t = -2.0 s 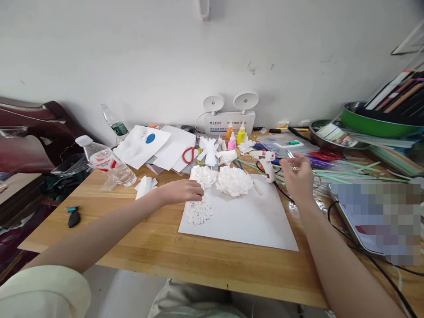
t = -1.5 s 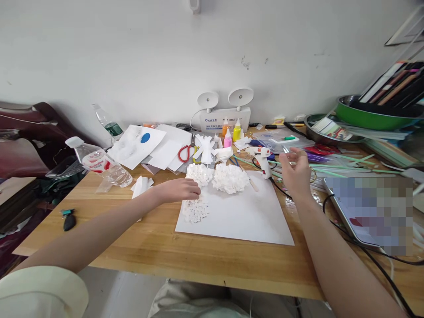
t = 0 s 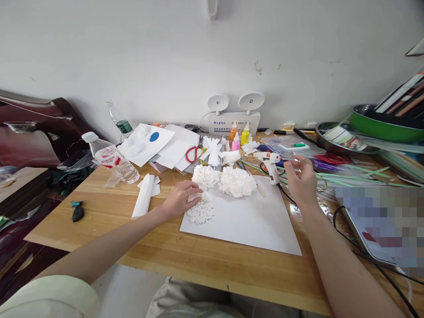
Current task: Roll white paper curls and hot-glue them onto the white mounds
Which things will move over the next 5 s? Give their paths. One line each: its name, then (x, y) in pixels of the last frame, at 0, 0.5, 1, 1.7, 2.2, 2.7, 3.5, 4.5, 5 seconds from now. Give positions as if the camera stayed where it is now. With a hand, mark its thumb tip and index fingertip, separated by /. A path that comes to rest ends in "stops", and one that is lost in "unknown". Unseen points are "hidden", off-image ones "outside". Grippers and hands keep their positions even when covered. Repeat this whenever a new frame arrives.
left hand: (200, 197)/(203, 194) (206, 197)/(208, 198) (199, 197)/(203, 196) (201, 196)/(204, 196) (201, 197)/(204, 195) (203, 195)/(206, 196) (257, 235)/(277, 239) (249, 245)/(264, 253) (249, 246)/(263, 253)
right hand: (286, 163)/(292, 155) (285, 163)/(290, 156) (284, 164)/(290, 156) (285, 164)/(291, 156) (287, 163)/(291, 156) (295, 161)/(299, 155) (307, 167)/(304, 169) (291, 174)/(289, 176) (290, 175)/(287, 180)

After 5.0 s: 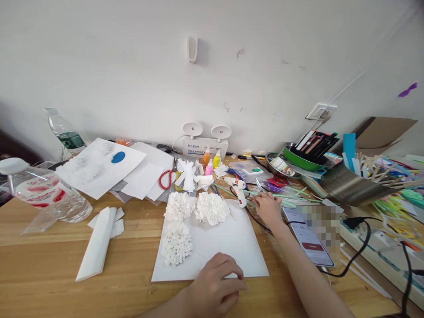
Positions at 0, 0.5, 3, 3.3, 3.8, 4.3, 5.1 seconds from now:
white hot glue gun: (238, 189) (238, 189) (277, 181) stops
left hand: (233, 287)/(247, 292) (232, 275)/(248, 280) (226, 183)/(226, 177) (230, 185)/(224, 181) (226, 183)/(226, 178) stops
right hand: (255, 199)/(253, 203) (248, 193)/(246, 194) (274, 191)/(271, 194) (274, 191)/(272, 196) (275, 191)/(272, 196) stops

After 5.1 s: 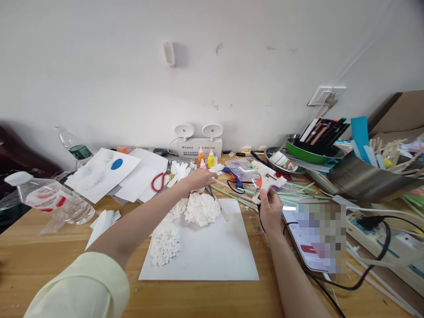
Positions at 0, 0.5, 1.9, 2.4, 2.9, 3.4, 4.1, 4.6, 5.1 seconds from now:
white hot glue gun: (268, 179) (247, 182) (225, 187) stops
translucent white straw: hidden hidden (228, 202) (276, 205) (247, 218) (255, 220) (264, 246) (269, 257) (291, 255)
left hand: (216, 181)/(215, 180) (179, 170)/(176, 179) (200, 233)/(199, 252) (197, 257)/(189, 280) (206, 244)/(205, 229) (206, 228)/(212, 227) (197, 228)/(200, 229) (193, 236)/(194, 244) (170, 226)/(169, 234)
right hand: (262, 190)/(260, 194) (244, 194)/(246, 197) (244, 199)/(244, 199) (287, 201)/(279, 203) (275, 206)/(269, 212) (278, 210)/(273, 212) (296, 255)/(284, 250) (295, 260)/(281, 257) (329, 261)/(312, 262)

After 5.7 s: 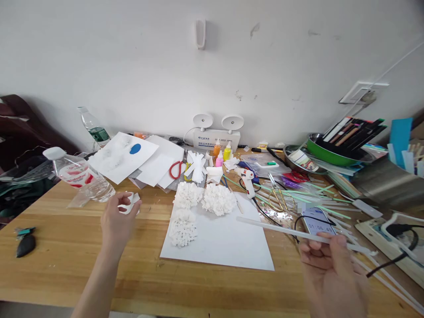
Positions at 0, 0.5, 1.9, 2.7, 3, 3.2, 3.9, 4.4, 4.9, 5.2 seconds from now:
translucent white straw: (305, 235) (309, 228) (244, 235) (292, 204) (294, 199) (294, 199) (265, 175) (211, 236) (210, 250) (233, 236)
left hand: (140, 200)/(133, 195) (170, 202)/(171, 216) (213, 243)/(228, 235) (225, 235)/(229, 223) (232, 249)/(239, 246) (232, 248)/(240, 250) (228, 252)/(238, 266) (203, 216)/(217, 223) (203, 225)/(204, 258) (235, 239)/(236, 255)
right hand: (334, 235)/(321, 235) (328, 230)/(314, 227) (282, 241)/(271, 240) (291, 212)/(289, 207) (288, 198)/(291, 198) (290, 198)/(294, 198) (254, 189)/(254, 190) (215, 251)/(213, 265) (211, 274)/(204, 275) (241, 248)/(237, 236)

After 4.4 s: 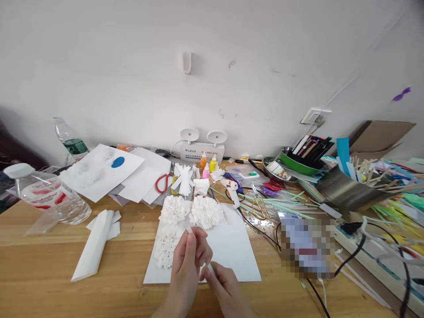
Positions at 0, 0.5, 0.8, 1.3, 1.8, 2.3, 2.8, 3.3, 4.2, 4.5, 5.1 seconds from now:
gold-handled scissors: (257, 197) (257, 197) (257, 197) (257, 197) (257, 197) (257, 197) (257, 196) (266, 184) (224, 213) stops
translucent white straw: (201, 252) (199, 268) (221, 249) (158, 264) (155, 252) (204, 213) hidden hidden (171, 260) (167, 263) (166, 262)
left hand: (192, 232)/(206, 238) (192, 241)/(194, 277) (223, 253)/(225, 269) (210, 227)/(214, 219) (203, 218)/(203, 222) (208, 212)/(209, 226) (209, 216)/(220, 213) (201, 218)/(215, 207) (209, 209)/(204, 226) stops
right hand: (205, 269)/(203, 285) (201, 295)/(193, 298) (230, 261)/(225, 249) (222, 224)/(217, 222) (213, 213)/(211, 218) (243, 198)/(240, 202) (256, 206)/(263, 207) (261, 190)/(266, 185) (222, 223)/(229, 215) stops

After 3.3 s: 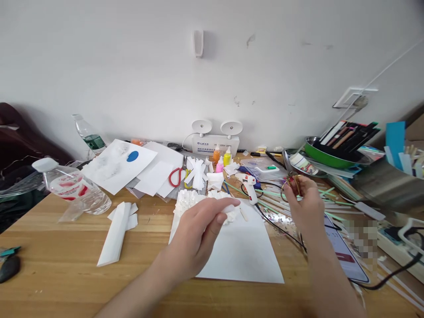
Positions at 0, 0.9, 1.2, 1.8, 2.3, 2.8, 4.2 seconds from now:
gold-handled scissors: (291, 178) (243, 207) stops
translucent white straw: hidden (189, 260) (185, 263) (184, 262) (181, 262) (178, 264) (229, 205)
left hand: (221, 216)/(237, 205) (228, 206)/(223, 224) (230, 208)/(222, 227) (230, 207)/(221, 226) (229, 207)/(221, 222) (228, 206)/(231, 217) (228, 209)/(220, 226)
right hand: (284, 186)/(291, 179) (240, 220)/(249, 213) (241, 221)/(248, 212) (242, 221)/(249, 213) (241, 219)/(250, 218) (235, 230)/(251, 211) (237, 227)/(253, 217)

